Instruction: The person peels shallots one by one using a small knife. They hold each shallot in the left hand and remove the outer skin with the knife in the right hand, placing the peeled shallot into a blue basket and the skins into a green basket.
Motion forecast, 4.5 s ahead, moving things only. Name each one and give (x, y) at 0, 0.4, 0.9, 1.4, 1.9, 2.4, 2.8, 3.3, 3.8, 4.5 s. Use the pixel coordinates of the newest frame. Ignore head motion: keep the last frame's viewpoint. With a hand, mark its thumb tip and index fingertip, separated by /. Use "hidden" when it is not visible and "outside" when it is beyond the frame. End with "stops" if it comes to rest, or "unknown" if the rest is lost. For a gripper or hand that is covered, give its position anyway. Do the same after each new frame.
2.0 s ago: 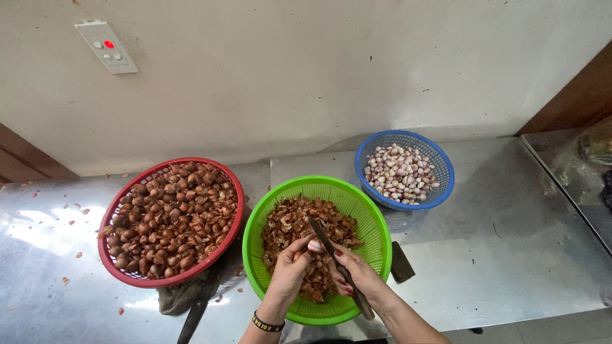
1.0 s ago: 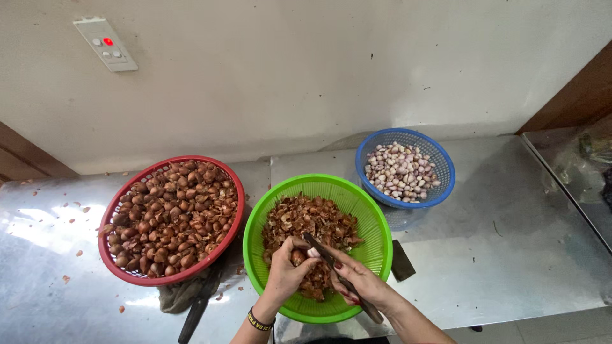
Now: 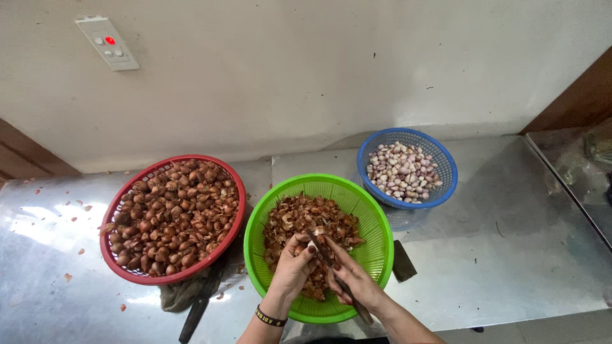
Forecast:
small dark knife: (338, 275) (341, 270) (340, 271) (356, 261) (399, 202) (335, 273) (332, 270) (325, 256) (334, 267) (341, 268)
shallot: (313, 246) (317, 245) (314, 247) (312, 247) (387, 185) hidden hidden hidden hidden hidden
shallot: (298, 250) hidden hidden hidden hidden (317, 248) (317, 252) (312, 256) (313, 248) (313, 246)
left hand: (311, 247)/(310, 240) (311, 248)/(313, 239) (306, 250)/(314, 242) (302, 245)/(307, 238) (313, 254)/(319, 240) (312, 258)/(317, 239) (311, 259)/(317, 244) (302, 247)/(312, 252) (313, 252)/(312, 247) (309, 246)/(310, 249)
right hand: (336, 266)/(328, 239) (338, 256)/(328, 239) (334, 257)/(325, 240) (339, 249)/(346, 220) (379, 188)/(382, 177) (335, 277)/(326, 244) (328, 275)/(325, 252) (324, 260)/(322, 244) stops

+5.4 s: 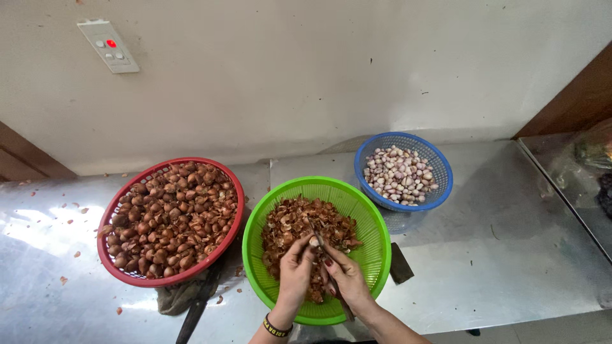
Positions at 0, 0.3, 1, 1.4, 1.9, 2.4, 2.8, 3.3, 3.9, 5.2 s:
small dark knife: (333, 272) (346, 264) (343, 281) (339, 276) (337, 277) (341, 276) (340, 275) (340, 281) (344, 277) (334, 273)
left hand: (313, 248)/(315, 237) (303, 246)/(312, 238) (309, 253)/(312, 249) (307, 251)/(310, 242) (312, 252)/(314, 247) (315, 254)/(316, 240) (314, 253)/(317, 241) (315, 251)/(318, 240) (313, 253)/(313, 239) (307, 245)/(308, 241)
right hand: (327, 261)/(323, 241) (342, 246)/(329, 245) (332, 270)/(322, 249) (336, 263)/(325, 247) (334, 262)/(320, 244) (337, 261)/(323, 244) (335, 263)/(323, 243) (334, 266)/(324, 247) (331, 269)/(330, 240) (328, 276)/(329, 242)

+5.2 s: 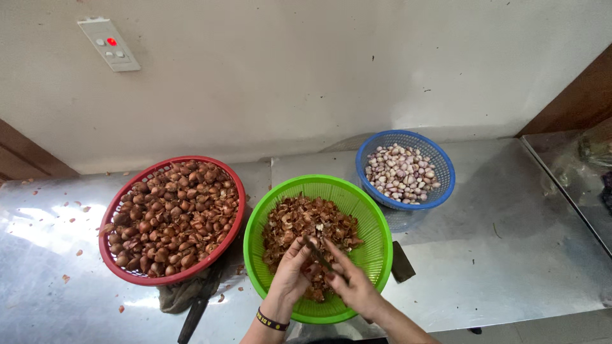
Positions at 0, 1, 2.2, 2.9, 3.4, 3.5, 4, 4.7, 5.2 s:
small dark knife: (336, 272) (343, 280) (397, 216) (345, 281) (338, 268) (334, 268) (348, 268) (335, 271) (339, 275)
shallot: hidden (311, 276) (317, 256) (313, 254) (312, 256) (310, 254) (313, 246) (311, 250) (313, 244)
left hand: (308, 244)/(310, 240) (308, 249)/(316, 246) (311, 251)/(314, 241) (309, 255)/(308, 227) (317, 255)/(314, 238) (317, 255)/(317, 244) (313, 247)/(315, 234) (310, 250)/(314, 245) (313, 250)/(311, 238)
right hand: (329, 275)/(331, 242) (332, 268)/(328, 240) (382, 203)/(390, 183) (338, 274)/(325, 253) (330, 271)/(327, 249) (327, 272)/(325, 249) (339, 254)/(332, 236) (329, 269)/(329, 240) (331, 259)/(324, 242)

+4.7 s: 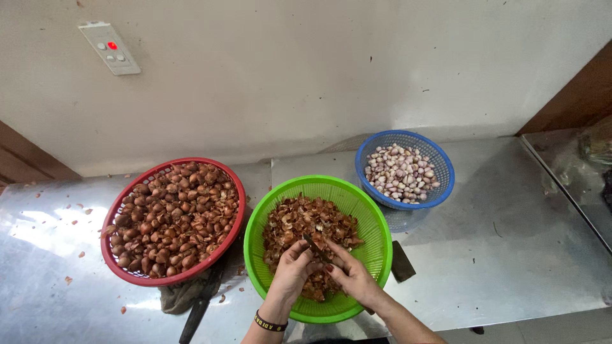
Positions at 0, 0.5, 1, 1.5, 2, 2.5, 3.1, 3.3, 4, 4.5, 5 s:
small dark knife: (335, 270) (339, 275) (336, 270) (343, 261) (331, 270) (336, 271) (344, 268) (347, 265) (336, 269) (340, 269) (344, 263)
shallot: (311, 250) (313, 243) (315, 248) (306, 238) (313, 244) (311, 242) (312, 241) (312, 239) (316, 237) stops
left hand: (310, 250)/(313, 245) (312, 250)/(311, 238) (318, 255)/(310, 247) (302, 242)/(302, 233) (313, 252)/(311, 245) (309, 245)/(307, 240) (307, 244)/(307, 235) (304, 242)/(308, 232) (312, 240)/(314, 233) stops
right hand: (329, 269)/(328, 240) (331, 259)/(324, 242) (331, 255)/(323, 244) (340, 244)/(328, 241) (324, 254)/(319, 237) (327, 254)/(320, 237) (335, 250)/(328, 234) (337, 247)/(333, 227) (333, 257)/(327, 234) (333, 254)/(326, 233) (341, 245)/(329, 232)

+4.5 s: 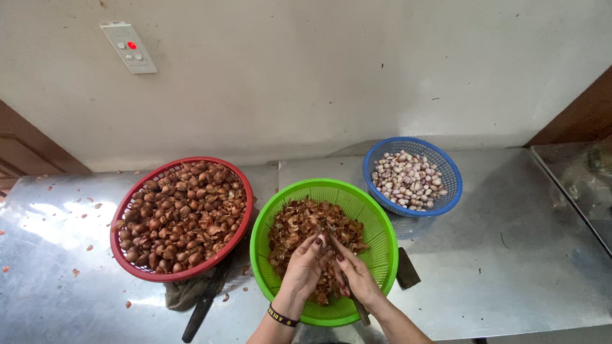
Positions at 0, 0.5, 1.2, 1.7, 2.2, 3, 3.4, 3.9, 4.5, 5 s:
small dark knife: (345, 273) (350, 267) (355, 266) (347, 271) (350, 272) (350, 264) (350, 271) (369, 263) (414, 212) (353, 263)
shallot: (321, 240) (324, 239) (318, 241) (319, 243) (315, 241) (313, 237) (319, 241) (337, 244) hidden hidden
left hand: (317, 240)/(321, 233) (317, 241)/(321, 232) (313, 242)/(317, 231) (315, 243)/(320, 233) (312, 242)/(314, 234) (304, 238)/(313, 229) (312, 235)/(323, 238) (328, 243)/(330, 251) (139, 237)/(130, 239) (265, 233)/(269, 221)
right hand: (339, 258)/(333, 237) (347, 249)/(335, 235) (342, 244)/(338, 225) (341, 253)/(329, 239) (339, 251)/(333, 234) (343, 247)/(336, 232) (338, 251)/(333, 233) (337, 248)/(338, 232) (398, 194)/(402, 174) (343, 246)/(338, 226)

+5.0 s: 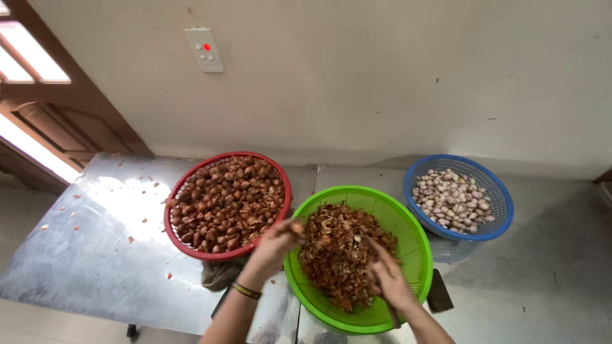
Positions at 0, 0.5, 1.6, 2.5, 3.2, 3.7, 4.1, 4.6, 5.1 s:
small dark knife: (381, 280) (366, 277) (388, 280) (369, 267) (375, 283) (378, 282) (376, 280) (372, 284) (375, 289)
shallot: (296, 228) (341, 253) (352, 246) (350, 250) (352, 250) (352, 249) (349, 248) (348, 252) (352, 248)
left hand: (298, 235)/(302, 223) (345, 251)/(348, 244) (346, 248)/(351, 239) (350, 251)/(356, 242) (352, 255)/(353, 245) (346, 250)/(351, 243) stops
right hand: (373, 262)/(370, 240) (357, 278)/(362, 247) (382, 260)/(387, 238) (359, 269)/(361, 248) (365, 272)/(361, 248) (377, 266)/(365, 249) (374, 264)/(362, 247) (372, 268)/(358, 247) (367, 269)/(364, 246)

